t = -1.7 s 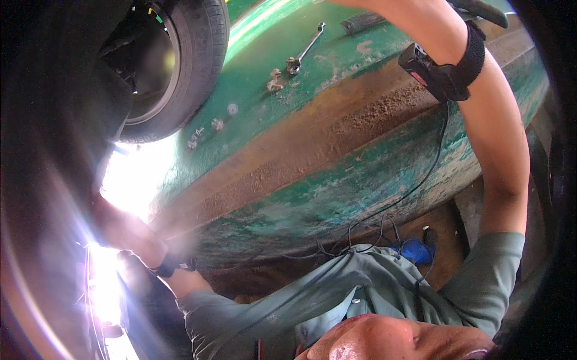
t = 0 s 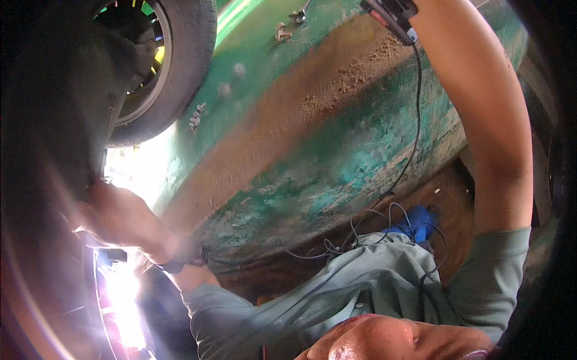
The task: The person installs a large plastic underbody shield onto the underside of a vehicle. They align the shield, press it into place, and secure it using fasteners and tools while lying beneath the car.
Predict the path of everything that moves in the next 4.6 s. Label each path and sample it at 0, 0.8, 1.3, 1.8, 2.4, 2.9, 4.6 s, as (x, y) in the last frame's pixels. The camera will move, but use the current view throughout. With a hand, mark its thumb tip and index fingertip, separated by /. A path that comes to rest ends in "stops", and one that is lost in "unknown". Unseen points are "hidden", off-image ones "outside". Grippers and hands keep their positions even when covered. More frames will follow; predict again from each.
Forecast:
large black plastic underbody shield: (54, 135) (50, 112) (49, 91) (43, 97) (33, 102) (35, 104) (30, 123)
left hand: (83, 176)/(62, 174) (164, 165)/(186, 109) outside (135, 1)/outside (115, 17)/outside (117, 6)/outside outside

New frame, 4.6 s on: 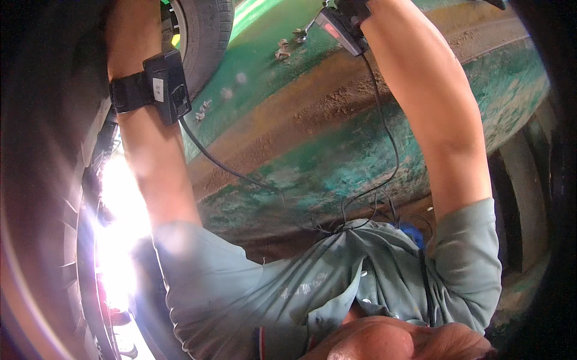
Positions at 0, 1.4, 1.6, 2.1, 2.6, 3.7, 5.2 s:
left hand: outside outside outside outside (140, 17)/outside (107, 20)/outside (107, 46)/(106, 21)

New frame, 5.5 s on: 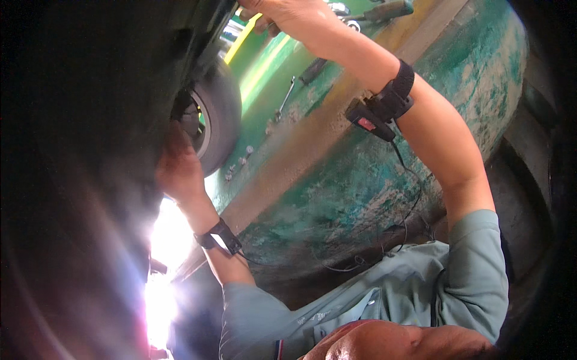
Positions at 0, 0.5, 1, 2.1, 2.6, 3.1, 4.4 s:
large black plastic underbody shield: (95, 117) (97, 141) (97, 109) (72, 115) (76, 89) (62, 97) (33, 146)
left hand: (158, 152)/(157, 125) (168, 178)/(171, 154) (164, 214)/(151, 210) (163, 226)/(157, 233) (160, 242)/(155, 230) (158, 250)/(154, 243) (153, 251)/(153, 243)
right hand: outside/(244, 7) (255, 71)/(264, 89) (315, 112)/(327, 138) (311, 91)/(321, 120) (344, 140)/(343, 162) (367, 128)/(353, 135) unknown

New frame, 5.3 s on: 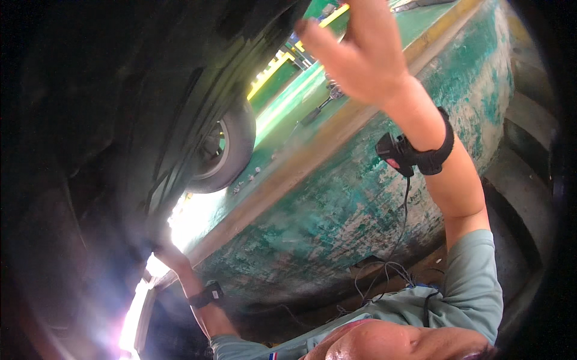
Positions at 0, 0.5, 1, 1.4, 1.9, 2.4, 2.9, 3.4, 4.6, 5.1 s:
large black plastic underbody shield: (126, 108) (135, 110) (129, 116) (118, 89) (98, 83) (65, 180) (28, 242) (82, 198) (70, 276) (61, 282)
left hand: (164, 229)/(162, 224) (161, 259)/(162, 255) (142, 278)/(146, 271) (141, 284)/(143, 276) (150, 281)/(141, 275) (143, 307)/(141, 300) unknown
right hand: (315, 16)/outside outside outside outside outside outside (282, 7)/outside (265, 135)/(259, 134) (137, 290)/(125, 293) (133, 293)/(122, 295)

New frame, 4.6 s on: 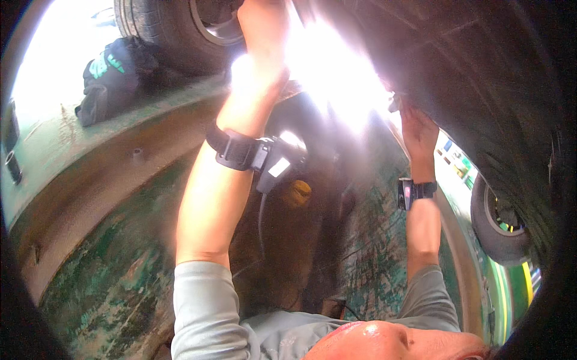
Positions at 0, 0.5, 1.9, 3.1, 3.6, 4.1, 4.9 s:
large black plastic underbody shield: (451, 54) (437, 38) (443, 63) (498, 117) (529, 96) hidden hidden
left hand: outside outside (454, 114)/(446, 85) (541, 97)/(501, 90) (500, 92)/(485, 87) (543, 127)/(516, 145) (471, 286)/(460, 283)
right hand: (422, 109)/(416, 94) (417, 103)/(412, 89) (418, 115)/(409, 108) (523, 159)/(509, 155) (523, 178)/(504, 180) unknown

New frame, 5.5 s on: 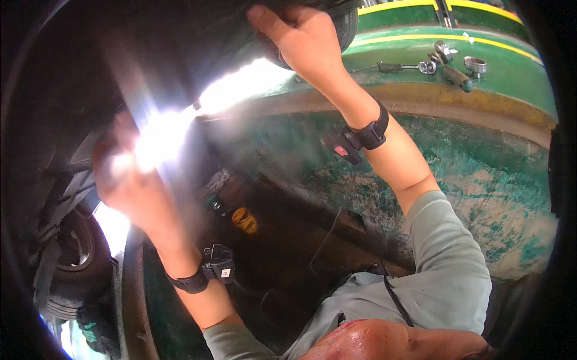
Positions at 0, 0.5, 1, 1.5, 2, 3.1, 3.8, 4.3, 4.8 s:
large black plastic underbody shield: (126, 58) (149, 35) (151, 52) (126, 54) (157, 41) (160, 45) (156, 54) (156, 71) (125, 87)
left hand: (144, 126)/(124, 123) (169, 23)/(158, 52) (126, 44)/(136, 81) (143, 57)/(152, 87) (146, 50)/(145, 41) (156, 50)/(147, 61) (152, 53)/(153, 44) (152, 56)/(147, 63) (149, 111)/(172, 135)
right hand: (247, 15)/(264, 37) (212, 33)/(232, 60) (188, 54)/(194, 71) (172, 67)/(165, 60) (233, 10)/outside outside outside (206, 4)/outside (228, 1)/outside

